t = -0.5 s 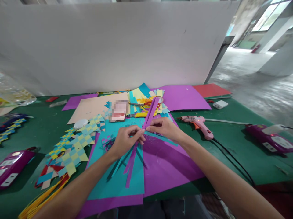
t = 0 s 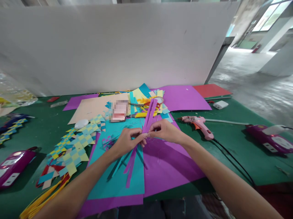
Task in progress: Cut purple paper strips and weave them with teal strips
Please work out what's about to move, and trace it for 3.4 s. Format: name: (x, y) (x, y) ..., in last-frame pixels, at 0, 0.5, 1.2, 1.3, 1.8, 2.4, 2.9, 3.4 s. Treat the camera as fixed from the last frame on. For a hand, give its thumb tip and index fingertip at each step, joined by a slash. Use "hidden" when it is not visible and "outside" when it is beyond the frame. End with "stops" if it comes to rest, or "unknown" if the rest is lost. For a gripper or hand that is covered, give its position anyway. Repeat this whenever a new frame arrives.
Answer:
bunch of woven purple and teal paper strips: (147, 125) (120, 109) (122, 109) (121, 109) (114, 109) (120, 110) (129, 112) (131, 113)
folded purple paper strip: (131, 164) (131, 164) (147, 129) (150, 120) (166, 102) (154, 109) (149, 106) (143, 110)
left hand: (148, 135)/(145, 144) (124, 114)/(127, 119) (128, 116)/(129, 121) (127, 116)/(129, 119) (122, 113)/(124, 118) (126, 115)/(128, 119) (135, 121)/(137, 127) (137, 122)/(138, 129)
right hand: (147, 134)/(149, 138) (145, 128)/(141, 125) (151, 124)/(150, 126) (153, 119)/(155, 119) (168, 107)/(167, 102) (163, 107)/(162, 106) (151, 119)/(153, 119) (151, 119)/(158, 112)

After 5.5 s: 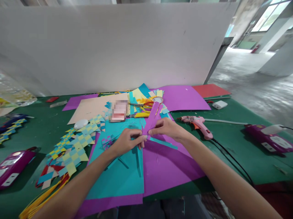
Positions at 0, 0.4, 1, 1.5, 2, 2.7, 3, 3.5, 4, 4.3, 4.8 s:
left hand: (148, 138)/(144, 146) (148, 135)/(144, 142) (146, 133)/(143, 144) (147, 133)/(143, 144) (147, 132)/(145, 141) (143, 129)/(142, 136) (143, 129)/(141, 138) (143, 130)/(142, 138) (142, 130)/(140, 138) (143, 130)/(140, 138) (143, 130)/(142, 125)
right hand: (147, 133)/(149, 134) (147, 131)/(149, 132) (145, 131)/(153, 135) (146, 130)/(152, 135) (146, 129)/(150, 132) (146, 129)/(152, 133) (146, 128)/(150, 133) (146, 128)/(152, 133) (146, 130)/(154, 136) (145, 129)/(153, 135) (146, 127)/(155, 133)

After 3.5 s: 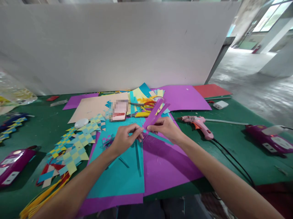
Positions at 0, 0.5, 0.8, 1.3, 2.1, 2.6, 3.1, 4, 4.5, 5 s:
left hand: (144, 129)/(142, 137) (143, 130)/(141, 138) (143, 129)/(140, 138) (144, 130)/(143, 124) (143, 130)/(141, 129) (143, 128)/(143, 134) (144, 128)/(142, 136) (143, 130)/(140, 136) (144, 129)/(143, 137) (144, 126)/(143, 135)
right hand: (146, 127)/(153, 132) (146, 130)/(154, 136) (146, 128)/(154, 135) (146, 127)/(155, 133) (146, 126)/(154, 133) (145, 128)/(159, 133) (146, 127)/(158, 133) (145, 129)/(157, 135) (146, 126)/(154, 134) (145, 124)/(155, 133)

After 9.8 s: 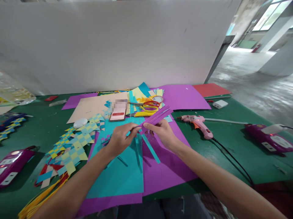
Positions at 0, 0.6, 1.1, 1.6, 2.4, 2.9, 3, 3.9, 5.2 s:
left hand: (140, 128)/(139, 132) (139, 125)/(139, 133) (139, 125)/(139, 134) (140, 126)/(138, 135) (138, 125)/(135, 135) (139, 126)/(136, 136) (139, 126)/(137, 136) (140, 128)/(136, 138) (141, 127)/(137, 134)
right hand: (144, 124)/(147, 130) (144, 123)/(147, 130) (144, 124)/(147, 130) (145, 122)/(148, 130) (143, 124)/(147, 134) (139, 130)/(148, 135) (140, 130)/(146, 134) (141, 128)/(146, 133) (141, 132)/(144, 134)

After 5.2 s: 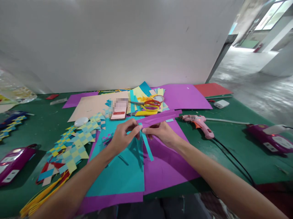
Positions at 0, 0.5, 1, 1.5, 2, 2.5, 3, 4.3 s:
bunch of woven purple and teal paper strips: (150, 121) (149, 124) (149, 123) (147, 124) (127, 107) (135, 115) (145, 127) (152, 141)
folded teal paper strip: (139, 156) (139, 156) (139, 156) (139, 156) (139, 156) (141, 142) (165, 112) (156, 121)
left hand: (142, 126)/(138, 133) (142, 129)/(136, 135) (138, 124)/(137, 135) (137, 122)/(132, 133) (118, 108)/(119, 121) (125, 113)/(123, 126) (136, 123)/(131, 132) (148, 134)/(139, 144)
right hand: (142, 131)/(146, 133) (151, 118)/(152, 119) (151, 117)/(152, 117) (149, 118)/(149, 119) (140, 139)/(130, 138) (143, 134)/(140, 136) (169, 103)/(169, 98) (163, 106)/(162, 104)

